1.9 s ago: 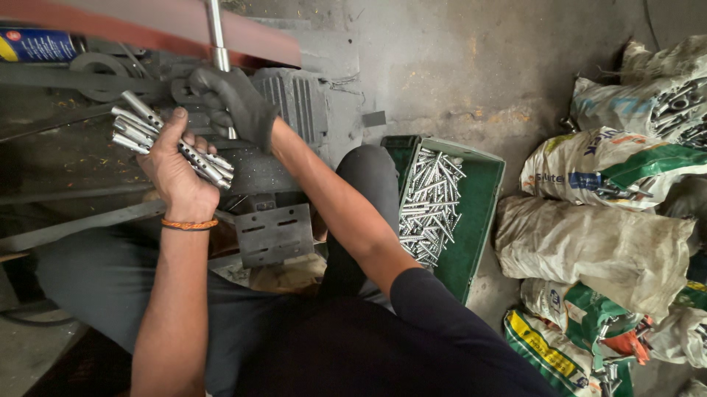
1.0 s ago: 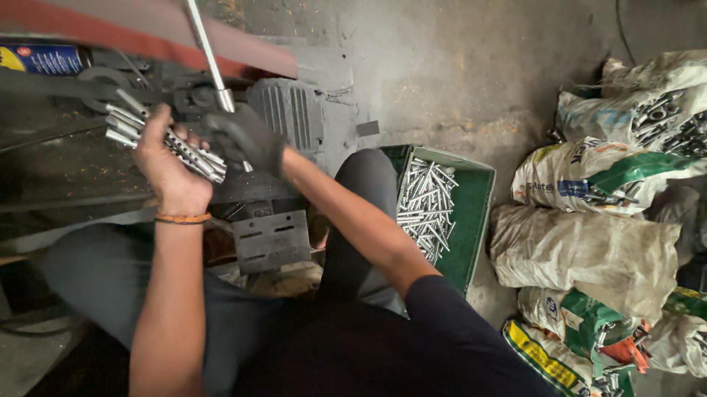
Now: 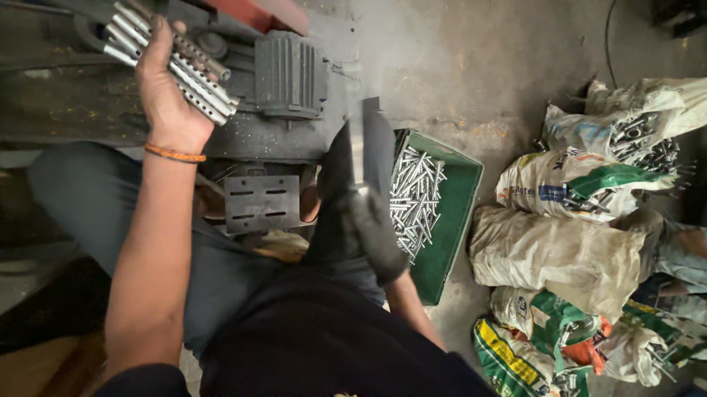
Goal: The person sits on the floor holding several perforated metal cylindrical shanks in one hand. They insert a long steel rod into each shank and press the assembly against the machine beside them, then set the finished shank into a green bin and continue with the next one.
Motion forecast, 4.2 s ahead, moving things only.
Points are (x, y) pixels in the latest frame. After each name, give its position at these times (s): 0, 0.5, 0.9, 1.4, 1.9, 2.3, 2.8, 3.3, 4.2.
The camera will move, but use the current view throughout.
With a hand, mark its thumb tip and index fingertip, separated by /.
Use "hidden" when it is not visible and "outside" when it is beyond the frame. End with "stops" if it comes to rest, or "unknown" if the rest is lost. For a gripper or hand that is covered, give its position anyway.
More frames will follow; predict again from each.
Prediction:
long steel rod with handle: (358, 176) (288, 157) (267, 99) (253, 52) (250, 50) (250, 58) (254, 59) (258, 62) (241, 31)
bundle of perforated metal shanks: (171, 64) (164, 65) (215, 74) (179, 66) (217, 94) (225, 114) (228, 122) (236, 122) (210, 98)
perforated metal shank: hidden (200, 58) (247, 41) (246, 2) (241, 2) (240, 7) (246, 10) (248, 14) outside
left hand: (157, 21)/(177, 32) (181, 28)/(179, 29) (239, 49)/(236, 61) (189, 24)/(183, 43) (245, 72)/(238, 70) (247, 90)/(240, 85) (241, 96)/(245, 104) (253, 96)/(254, 100) (230, 66)/(224, 71)
right hand: (358, 198)/(346, 201) (301, 193)/(304, 194) (259, 133)/(262, 141) (236, 86)/(244, 98) (235, 87)/(226, 81) (237, 96)/(237, 109) (238, 96)/(239, 110) (242, 103)/(245, 111) (224, 84)/(227, 95)

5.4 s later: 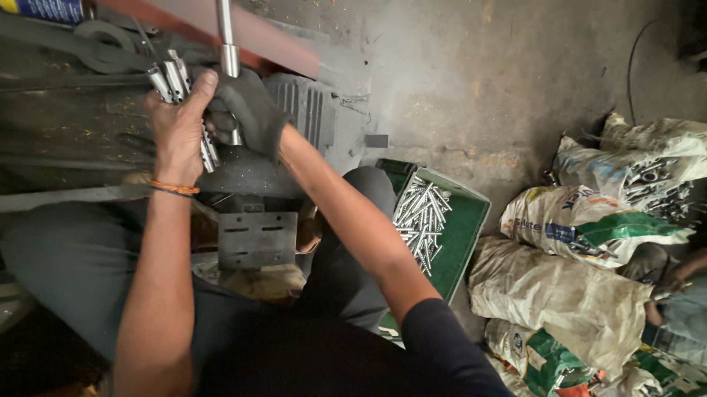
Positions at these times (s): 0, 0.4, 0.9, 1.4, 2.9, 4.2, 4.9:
long steel rod with handle: (228, 46) (227, 43) (228, 42) (228, 42) (234, 39) (236, 38) (222, 98)
bundle of perforated metal shanks: (186, 110) (182, 105) (176, 105) (178, 105) (185, 109) (186, 110) (196, 196)
perforated metal shank: (224, 15) (224, 12) (227, 11) (228, 12) (237, 6) (240, 5) (214, 44)
left hand: (212, 74)/(200, 85) (209, 75)/(194, 86) (208, 81)/(186, 81) (208, 84)/(192, 86) (220, 88)/(209, 93) (219, 89)/(207, 92) (218, 167)/(206, 167)
right hand: (210, 77)/(211, 99) (206, 70)/(212, 96) (202, 66)/(200, 90) (204, 65)/(196, 87) (201, 79)/(188, 75) (208, 68)/(201, 86) (208, 156)/(206, 173)

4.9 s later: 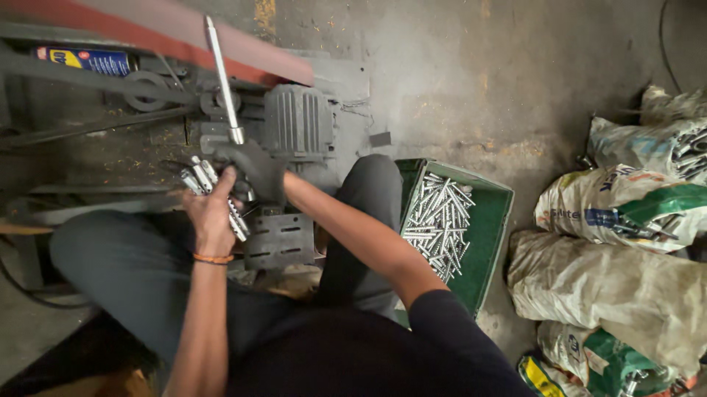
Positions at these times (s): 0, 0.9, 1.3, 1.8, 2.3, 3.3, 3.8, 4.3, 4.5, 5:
long steel rod with handle: (231, 110) (297, 220) (297, 224) (294, 217) (268, 133) (247, 101) (237, 73) (225, 47) (220, 54) (376, 129)
bundle of perforated metal shanks: (215, 196) (175, 169) (146, 170) (151, 167) (199, 152) (176, 138) (176, 138) (178, 135) (184, 135) (187, 127)
perforated metal shank: hidden hidden (178, 136) (190, 141) (252, 87) (238, 59) (229, 40) (219, 23) (211, 26) (402, 68)
left hand: (232, 169)/(223, 172) (187, 161)/(181, 147) (111, 108)/(123, 151) (137, 108)/(165, 131) (217, 122)/(215, 124) (176, 98)/(178, 115) (176, 97)/(177, 111) (178, 96)/(178, 115) (180, 95)/(186, 115) (175, 102)/(183, 97)
right hand: (223, 161)/(223, 176) (321, 247)/(310, 248) (326, 256)/(323, 272) (316, 250)/(314, 261) (257, 168)/(265, 169) (232, 133)/(243, 150) (218, 106)/(229, 120) (206, 76)/(208, 89) (204, 82)/(210, 98) (340, 159)/(346, 181)

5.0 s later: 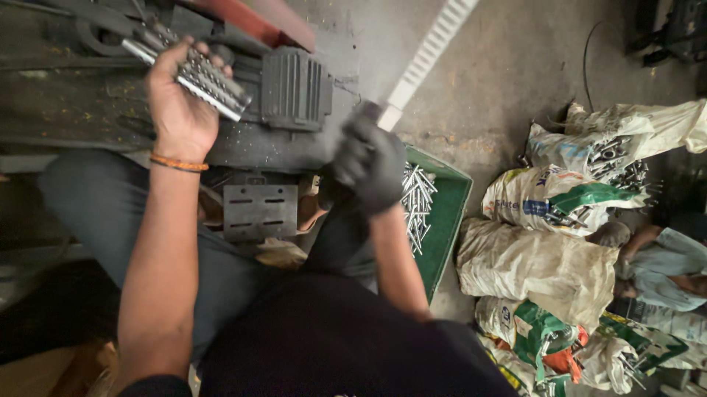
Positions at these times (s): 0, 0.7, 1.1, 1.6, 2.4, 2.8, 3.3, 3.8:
long steel rod with handle: (400, 99) (425, 217) (292, 188) (286, 144) (284, 126) (282, 113) (262, 71) (262, 68)
bundle of perforated metal shanks: (190, 75) (190, 81) (183, 82) (243, 104) (242, 104) (240, 98) (209, 93) (218, 101)
perforated metal shank: hidden hidden hidden (263, 84) (269, 71) (266, 61) (252, 21) (253, 18)
left hand: (180, 44)/(189, 40) (181, 42)/(185, 56) (176, 45)/(183, 54) (265, 88)/(260, 84) (272, 101)/(275, 88) (268, 90)/(267, 80) (231, 66)/(223, 70) (240, 73)/(234, 81)
right hand: (360, 126)/(364, 148) (416, 218)/(409, 232) (305, 227)/(299, 226) (282, 193)/(282, 192) (273, 182)/(274, 179) (273, 159)/(270, 152) (240, 102)/(243, 102) (247, 105)/(243, 105)

